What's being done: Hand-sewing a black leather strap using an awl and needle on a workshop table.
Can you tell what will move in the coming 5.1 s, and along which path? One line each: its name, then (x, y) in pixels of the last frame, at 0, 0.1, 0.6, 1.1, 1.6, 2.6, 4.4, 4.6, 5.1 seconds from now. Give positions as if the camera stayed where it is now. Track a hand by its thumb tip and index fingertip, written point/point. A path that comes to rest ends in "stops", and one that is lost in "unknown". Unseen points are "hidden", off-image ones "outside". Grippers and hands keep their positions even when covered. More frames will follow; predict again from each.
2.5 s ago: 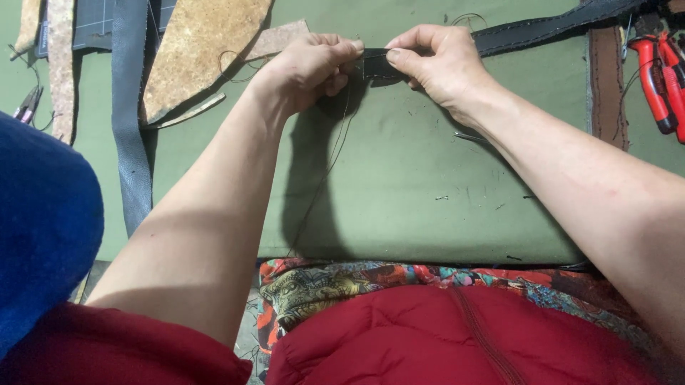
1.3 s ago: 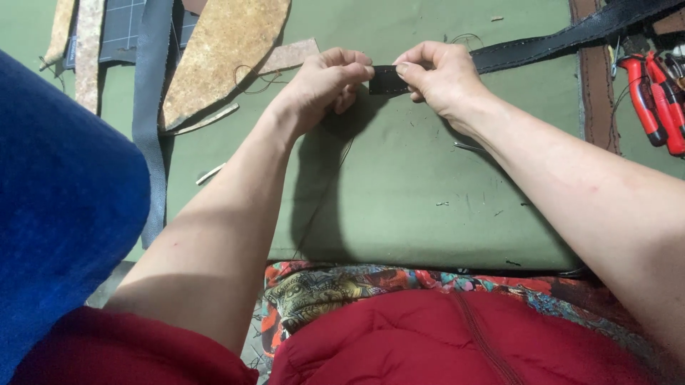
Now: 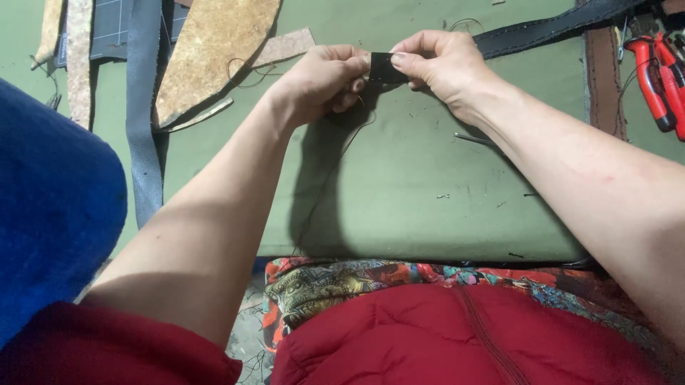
black leather strap: (505, 40) (504, 40) (503, 39) (503, 38) (505, 38) (424, 56) (504, 44) (560, 31) (520, 39)
needle with brown thread: (367, 77) (366, 76) (364, 73) (364, 68) (382, 56) (532, 35) hidden (393, 48) (374, 48)
left hand: (369, 61)/(371, 72) (370, 59)/(369, 72) (362, 66)/(355, 74) (362, 61)/(366, 68) (386, 62)/(380, 71) (271, 88)/(262, 98) (362, 62)/(354, 68) (398, 50)/(389, 58) (370, 46)/(367, 52)
right hand: (392, 60)/(393, 58) (393, 60)/(392, 57) (396, 60)/(391, 57) (392, 62)/(390, 58) (389, 61)/(393, 62) (562, 33)/(561, 44) outside/(544, 19) (459, 17)/(449, 24) (411, 37)/(413, 44)

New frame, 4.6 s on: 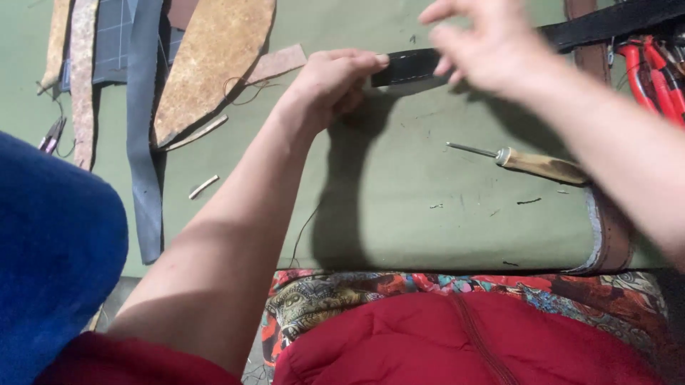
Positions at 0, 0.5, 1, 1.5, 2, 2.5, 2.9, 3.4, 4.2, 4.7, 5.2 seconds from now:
black leather strap: (541, 40) (504, 48) (516, 47) (517, 46) (516, 46) (517, 49) (518, 47) (513, 47) stops
needle with brown thread: (379, 61) (361, 62) (328, 53) (320, 48) (307, 64) (368, 68) (370, 69) (371, 67) (379, 67) (378, 71) (372, 71)
left hand: (384, 63)/(376, 71) (358, 60)/(355, 66) (300, 54)/(289, 55) (242, 42)/(229, 39) (255, 41)/(248, 40) (371, 58)/(376, 62) (363, 64)/(366, 62) (372, 62)/(372, 69) (383, 63)/(374, 71) (368, 68)/(373, 73) (368, 54)/(371, 77)
right hand: (443, 29)/(435, 35) (398, 49)/(400, 56) (398, 51)/(406, 56) (394, 56)/(398, 55) (394, 56)/(397, 58) (393, 59)/(395, 61) (393, 60)/(395, 62) (395, 60)/(395, 59) (388, 71)/(395, 62) (397, 60)/(396, 61) (396, 61)/(395, 62)

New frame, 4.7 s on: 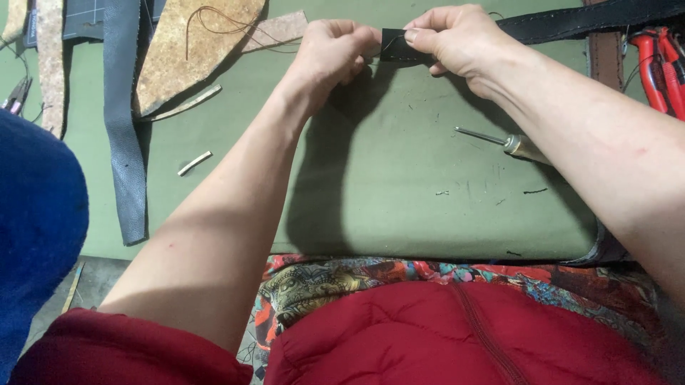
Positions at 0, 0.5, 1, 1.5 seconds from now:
left hand: (377, 40)/(382, 46) (380, 23)/(380, 50) (387, 43)/(379, 51) (382, 46)/(375, 50)
right hand: (406, 35)/(405, 36) (405, 35)/(403, 36) (410, 35)/(403, 28) (523, 143)/(528, 126)

